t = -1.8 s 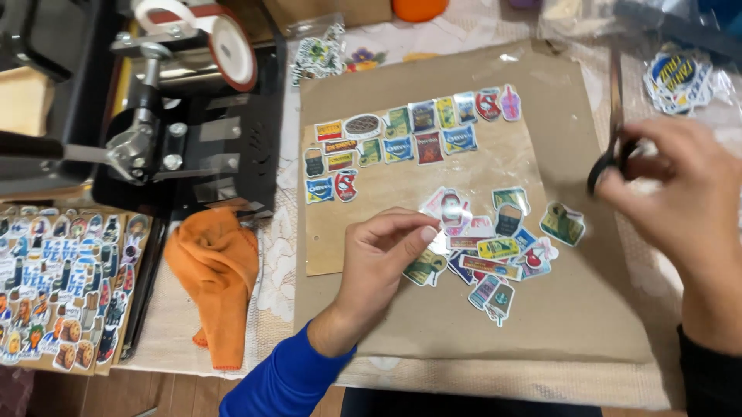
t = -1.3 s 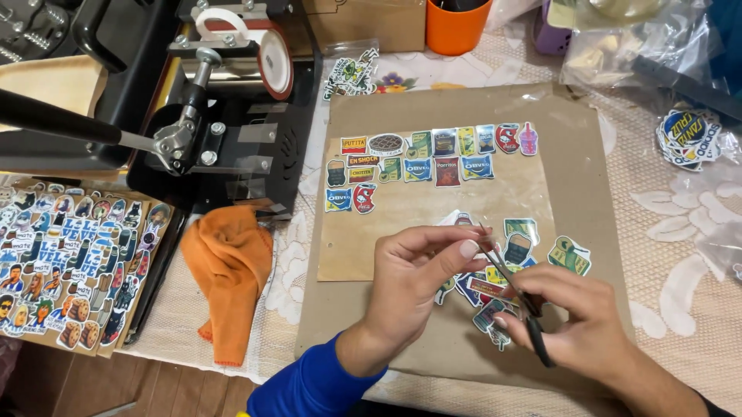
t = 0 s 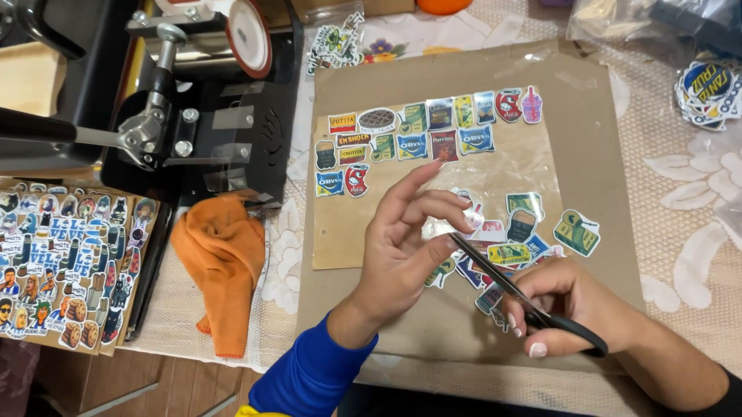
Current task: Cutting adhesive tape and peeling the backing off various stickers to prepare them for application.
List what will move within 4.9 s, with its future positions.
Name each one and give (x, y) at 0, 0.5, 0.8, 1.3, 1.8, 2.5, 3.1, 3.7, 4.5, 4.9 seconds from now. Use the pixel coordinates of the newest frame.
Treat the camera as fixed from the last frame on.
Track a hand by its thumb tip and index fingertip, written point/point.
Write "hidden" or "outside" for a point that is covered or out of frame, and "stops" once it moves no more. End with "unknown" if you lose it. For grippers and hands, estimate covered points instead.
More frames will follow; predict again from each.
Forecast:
black-handled scissors: (527, 306) (614, 168) stops
ketchup bottle sticker: (461, 200) (461, 200) (461, 200) (458, 214) (469, 279) (482, 287) (471, 283) (457, 235) (384, 173) (381, 173)
left hand: (455, 237)/(435, 168) (387, 193)/(374, 158) (354, 191)/(319, 157) (369, 199)/(330, 158) (458, 273)/(435, 239) (438, 319)/(447, 314) (446, 286)/(442, 276) (455, 260)/(367, 193) (389, 216)/(346, 164) (387, 216)/(359, 164)
right hand: (524, 352)/(517, 333) (620, 201)/(624, 183) (488, 223)/(484, 203) (474, 215)/(468, 199) (466, 270)/(478, 267) (456, 264)/(473, 272) (488, 297)/(478, 272) (473, 224)/(472, 219) (395, 161)/(393, 158) (391, 164)/(389, 160)

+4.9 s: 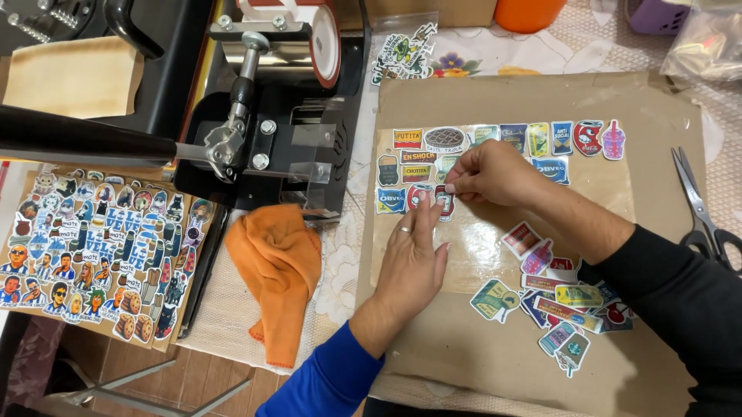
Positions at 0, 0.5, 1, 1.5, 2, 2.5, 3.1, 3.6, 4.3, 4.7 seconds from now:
black-handled scissors: (700, 213) (700, 213) (700, 213) (700, 213) (700, 213) (697, 223) (709, 283) (649, 332) (660, 332) (699, 364)
strip of clear adhesive tape: hidden hidden (505, 259) (557, 296) (575, 316) (550, 291) (672, 295) (696, 282) (678, 219) (675, 202)
left hand: (445, 245)/(425, 192) (444, 248)/(427, 193) (490, 289)/(500, 258) (547, 314)/(557, 289) (573, 320)/(572, 307) (549, 296)/(545, 285) (651, 303)/(654, 289) (680, 298)/(683, 278) (660, 270)/(653, 228) (663, 278)/(658, 196)
right hand: (452, 190)/(450, 185) (448, 195)/(453, 181) (520, 274)/(511, 261) (564, 310)/(572, 304) (587, 326)/(586, 327) (686, 265)/(704, 228) (684, 329)/(699, 266) (602, 361)/(630, 327) (619, 373)/(626, 339) outside/(654, 397)

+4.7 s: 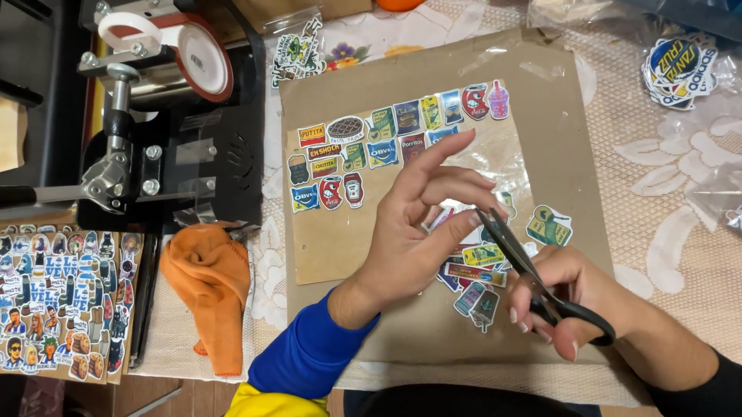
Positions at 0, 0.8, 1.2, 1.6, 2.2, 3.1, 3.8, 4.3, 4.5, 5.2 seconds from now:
black-handled scissors: (537, 284) (586, 160) stops
red rectangular sticker: (429, 201) (429, 201) (433, 203) (472, 207) (507, 229) (489, 225) (384, 179) stops
strip of clear adhesive tape: (478, 139) (175, 104) (193, 101) (316, 140) hidden hidden hidden hidden hidden (309, 176)
left hand: (481, 211)/(468, 136) (242, 164)/(158, 94) (258, 164)/(171, 95) (338, 197)/(295, 139) (472, 282)/(476, 276) (410, 238)/(382, 169) (358, 204)/(322, 155) (390, 217)/(363, 162) (398, 222)/(370, 165) (308, 180)/(312, 172)
right hand: (571, 354)/(518, 323) (478, 214)/(465, 196) (437, 214)/(442, 193) (508, 233)/(492, 224) (562, 292)/(522, 271) (547, 265)/(524, 252) (400, 174)/(406, 148) (396, 175)/(407, 148) (396, 176)/(405, 148) (593, 190)/(599, 159)

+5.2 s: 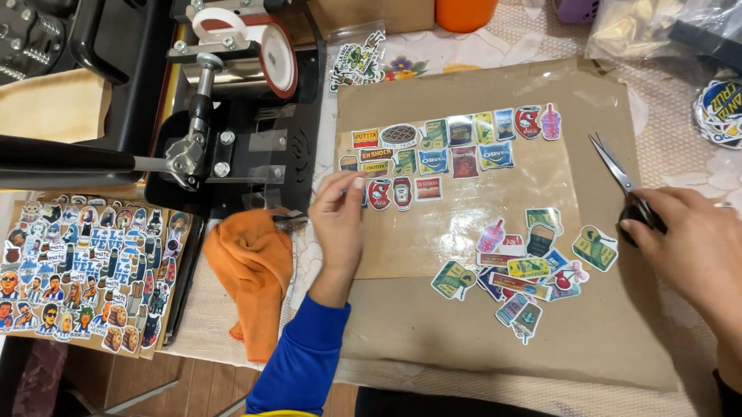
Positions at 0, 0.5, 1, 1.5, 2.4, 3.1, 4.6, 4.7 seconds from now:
black-handled scissors: (628, 189) (632, 190) (579, 239) (567, 238) (552, 283) (555, 279) (557, 285) (575, 278)
strip of clear adhesive tape: (364, 177) (430, 201) (535, 248) (528, 244) (523, 227) (521, 225) (466, 168) hidden
left hand: (363, 181)/(367, 174) (416, 210)/(423, 199) (525, 255)/(532, 245) (524, 254)/(505, 208) (509, 238)/(515, 223) (508, 228)/(513, 223) (488, 226)/(457, 166) (481, 222)/(450, 166)
right hand: (632, 221)/(640, 191) (632, 229)/(633, 188) (540, 260)/(553, 243) (538, 256)/(545, 246) (519, 319)/(540, 287) (521, 312)/(544, 290) (574, 335)/(547, 320) (579, 324)/(556, 307)

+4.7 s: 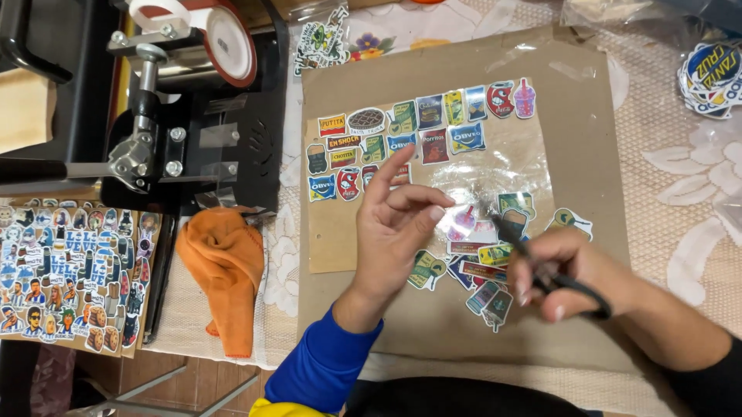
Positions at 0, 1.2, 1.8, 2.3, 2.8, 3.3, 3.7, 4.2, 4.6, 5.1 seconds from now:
black-handled scissors: (536, 264) (616, 134) stops
green yerba packet sticker: (515, 203) (521, 201) (525, 214) (532, 231) (511, 271) (512, 284) (512, 278) (511, 277) (505, 274) (519, 123)
dark mate cup sticker: (512, 225) (512, 225) (505, 209) (499, 232) (513, 294) stops
left hand: (441, 208)/(410, 149) (369, 188)/(343, 155) (401, 203)/(376, 162) (438, 233)/(416, 178) (472, 272)/(461, 225) (488, 275)/(477, 255) (481, 268)/(481, 250) (475, 267)/(441, 267) (470, 255)/(439, 244) (460, 226)/(426, 161)
right hand: (542, 311)/(524, 292) (529, 220)/(524, 192) (554, 208)/(538, 212) (526, 240)/(537, 220) (537, 267)/(524, 264) (532, 274)/(518, 274) (529, 271)/(517, 270) (537, 279)/(520, 274) (528, 275)/(519, 267) (524, 127)/(543, 103)

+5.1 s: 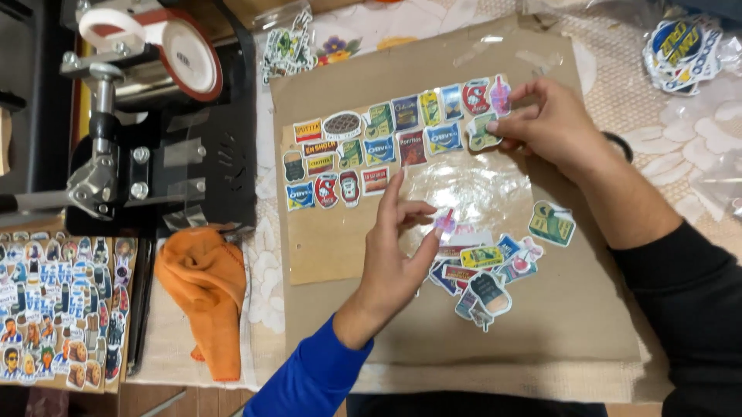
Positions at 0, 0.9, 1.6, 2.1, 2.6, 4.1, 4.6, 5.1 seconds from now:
black-handled scissors: (603, 133) (603, 133) (578, 134) (514, 203) (518, 209) (474, 267) (478, 267) (495, 277)
strip of clear adhesive tape: hidden hidden (472, 148) (470, 230) (471, 233) (420, 213) (422, 214) (416, 175)
left hand: (435, 238)/(394, 176) (492, 206)/(476, 126) (462, 174)/(473, 142) (452, 235)/(465, 215) (454, 236)/(469, 223) (416, 217)/(421, 210) (414, 215)/(419, 212) (417, 229)/(409, 176)
right hand: (491, 134)/(508, 109) (487, 139)/(507, 111) (585, 163)/(591, 130) (480, 247)/(499, 238) (474, 238)/(493, 231) (456, 300)/(471, 277) (459, 299)/(476, 280) (544, 301)/(513, 315)

